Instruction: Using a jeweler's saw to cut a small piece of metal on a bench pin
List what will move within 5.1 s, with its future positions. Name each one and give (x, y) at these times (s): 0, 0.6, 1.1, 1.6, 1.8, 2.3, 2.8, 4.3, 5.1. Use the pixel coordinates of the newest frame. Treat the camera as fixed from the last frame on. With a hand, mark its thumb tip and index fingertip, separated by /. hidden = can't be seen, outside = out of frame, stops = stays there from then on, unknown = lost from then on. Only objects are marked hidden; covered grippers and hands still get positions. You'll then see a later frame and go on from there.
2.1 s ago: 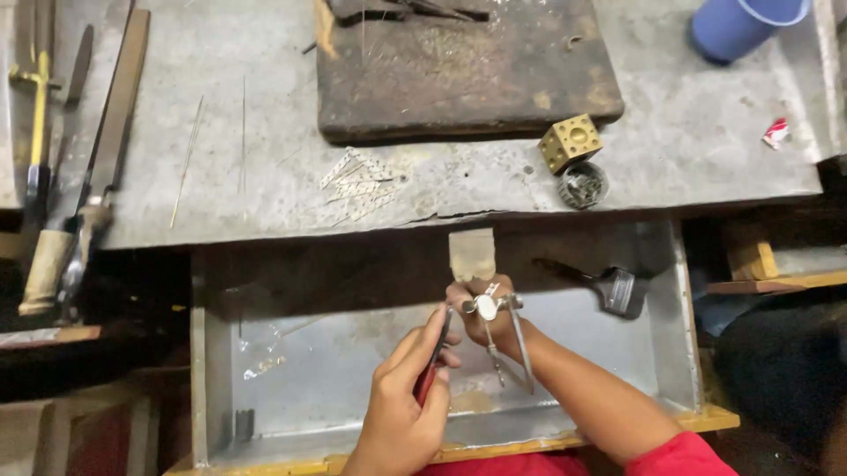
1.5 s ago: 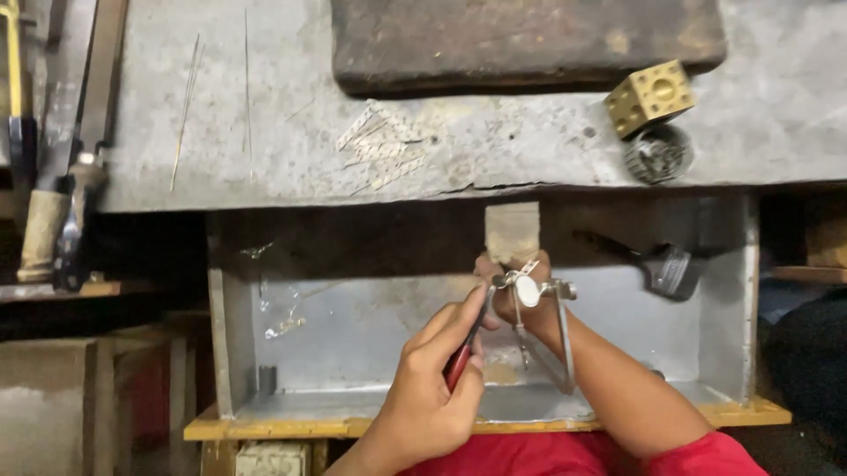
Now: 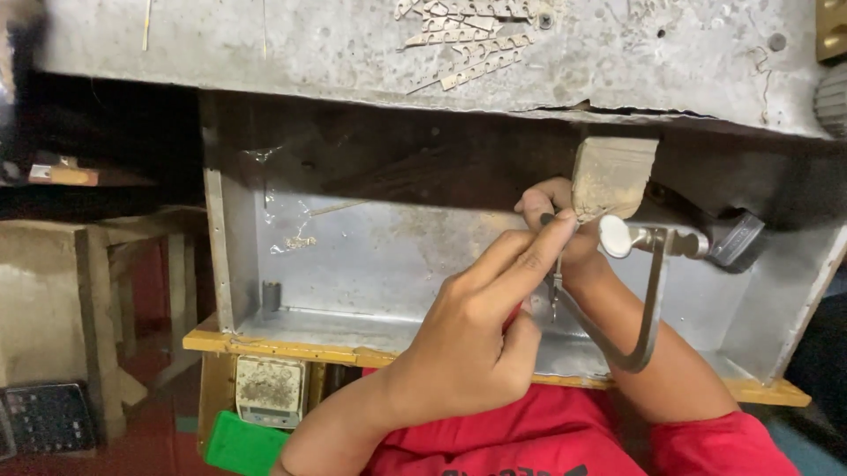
jeweler's saw: (652, 301) (638, 301) (708, 367) (616, 277) (667, 334) (619, 287) (664, 298) (657, 281) (678, 297)
small perforated metal strip: (592, 214) (587, 211) (587, 210) (594, 212) (590, 211) (593, 213) (589, 215) (563, 219) (575, 223)
left hand: (509, 309)/(568, 217) (526, 293)/(569, 212) (523, 291)/(568, 207) (523, 293)/(570, 215) (521, 289)/(573, 212) (523, 289)/(572, 221) (525, 290)/(570, 209) (514, 295)/(554, 212) (520, 296)/(563, 213)
right hand: (533, 197)/(529, 221) (533, 191)/(521, 210) (573, 200)/(530, 206) (528, 192)/(521, 211) (532, 189)/(526, 206) (523, 194)/(520, 214) (528, 181)/(516, 205) (532, 189)/(519, 205) (535, 189)/(528, 207)

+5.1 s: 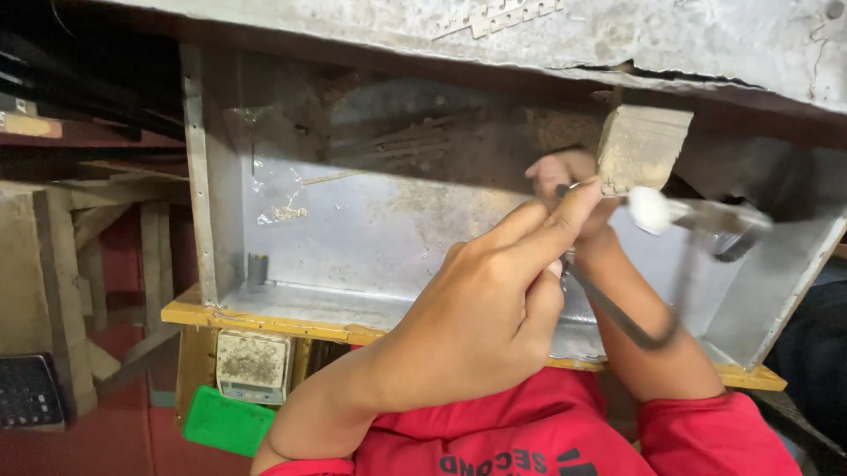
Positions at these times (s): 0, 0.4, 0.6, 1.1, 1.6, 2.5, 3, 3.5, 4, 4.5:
jeweler's saw: (686, 280) (680, 276) (637, 249) (714, 284) (744, 292) (752, 334) (663, 258) (710, 338) (638, 255) (696, 315)
right hand: (545, 164)/(536, 183) (552, 162)/(536, 176) (536, 174)/(527, 186) (552, 151)/(533, 178) (551, 158)/(534, 181) (581, 212)/(549, 224) (533, 166)/(515, 189) (554, 165)/(534, 178) (534, 163)/(519, 186) (545, 155)/(532, 179)

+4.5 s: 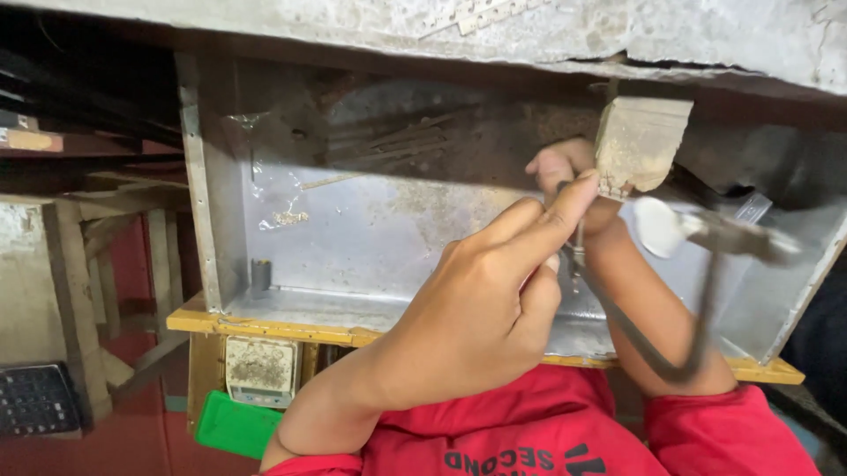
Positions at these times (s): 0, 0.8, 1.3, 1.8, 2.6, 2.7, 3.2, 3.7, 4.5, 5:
jeweler's saw: (704, 311) (676, 266) (700, 261) (711, 263) (718, 291) (645, 244) (666, 268) (682, 264) (629, 243) (674, 279)
red-handled pliers: hidden (528, 279) hidden hidden hidden hidden hidden hidden (524, 259) (522, 258)
left hand: (538, 266)/(593, 174) (544, 268)/(603, 180) (537, 264)/(597, 176) (537, 264)/(594, 170) (546, 259)/(599, 171) (546, 259)/(597, 173) (543, 261)/(597, 174) (543, 258)/(597, 175) (536, 254)/(602, 193) (531, 255)/(604, 173)
right hand: (543, 153)/(531, 178) (542, 157)/(530, 178) (543, 159)/(526, 184) (542, 161)/(531, 182) (544, 159)/(530, 177) (531, 161)/(523, 187) (536, 163)/(529, 184) (536, 159)/(530, 181) (528, 167)/(532, 198) (536, 161)/(526, 175)

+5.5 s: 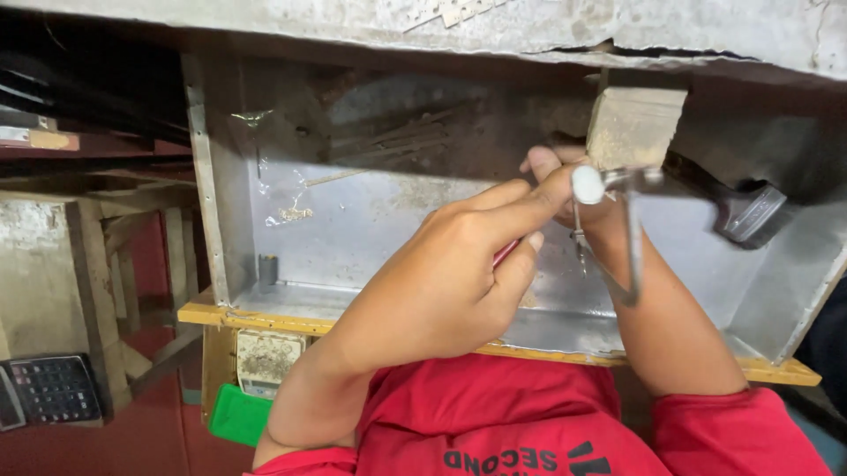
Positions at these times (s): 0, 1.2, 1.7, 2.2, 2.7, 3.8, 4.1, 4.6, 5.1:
jeweler's saw: (634, 245) (703, 247) (665, 261) (704, 277) (722, 294) (646, 239) (699, 274) (628, 236) (635, 257)
red-handled pliers: (506, 251) hidden hidden hidden hidden hidden hidden (513, 265) (512, 267)
left hand: (520, 243)/(587, 172) (536, 251)/(584, 161) (534, 257)/(583, 172) (536, 257)/(586, 166) (536, 258)/(584, 167) (531, 258)/(580, 176) stops

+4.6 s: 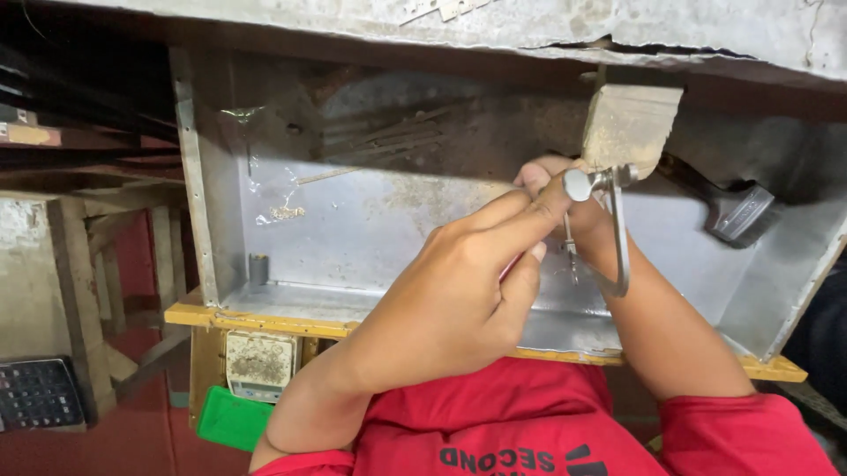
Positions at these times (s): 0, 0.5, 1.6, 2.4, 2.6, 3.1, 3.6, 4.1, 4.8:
jeweler's saw: (621, 238) (628, 258) (615, 238) (668, 269) (628, 238) (614, 233) (662, 258) (631, 223) (631, 212)
left hand: (526, 254)/(579, 190) (525, 255)/(585, 181) (527, 260)/(584, 186) (526, 257)/(581, 171) (527, 255)/(580, 179) (526, 254)/(582, 186) (527, 257)/(585, 181) (527, 261)/(584, 182) (530, 265)/(590, 191)
right hand: (523, 168)/(520, 189) (525, 168)/(519, 179) (522, 172)/(518, 183) (534, 158)/(521, 171) (529, 166)/(518, 180) (522, 174)/(522, 198) (533, 164)/(524, 168) (531, 171)/(535, 178) (536, 161)/(531, 169)

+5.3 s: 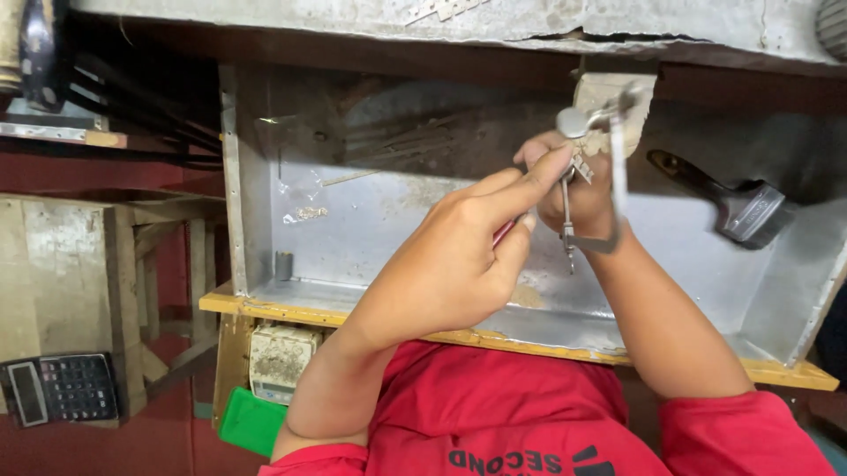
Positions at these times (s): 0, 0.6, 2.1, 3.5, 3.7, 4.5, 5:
jeweler's saw: (618, 185) (603, 187) (606, 179) (706, 338) (700, 366) (778, 248) (804, 276)
red-handled pliers: (506, 230) (507, 226) (505, 232) (393, 242) (439, 202) (460, 200) (551, 228)
small perforated metal strip: (582, 167) (581, 165) (578, 170) hidden hidden hidden (575, 226)
left hand: (518, 227)/(572, 151) (514, 228)/(567, 157) (512, 234)/(571, 155) (412, 267)/(422, 249) (447, 243)/(452, 238) (468, 231)/(465, 226) (574, 233)/(552, 237)
right hand: (533, 155)/(534, 177) (529, 175)/(533, 186) (537, 170)/(541, 186) (630, 235)/(599, 175) (654, 260)/(614, 197) (590, 222)/(560, 211) (587, 216)/(572, 212)

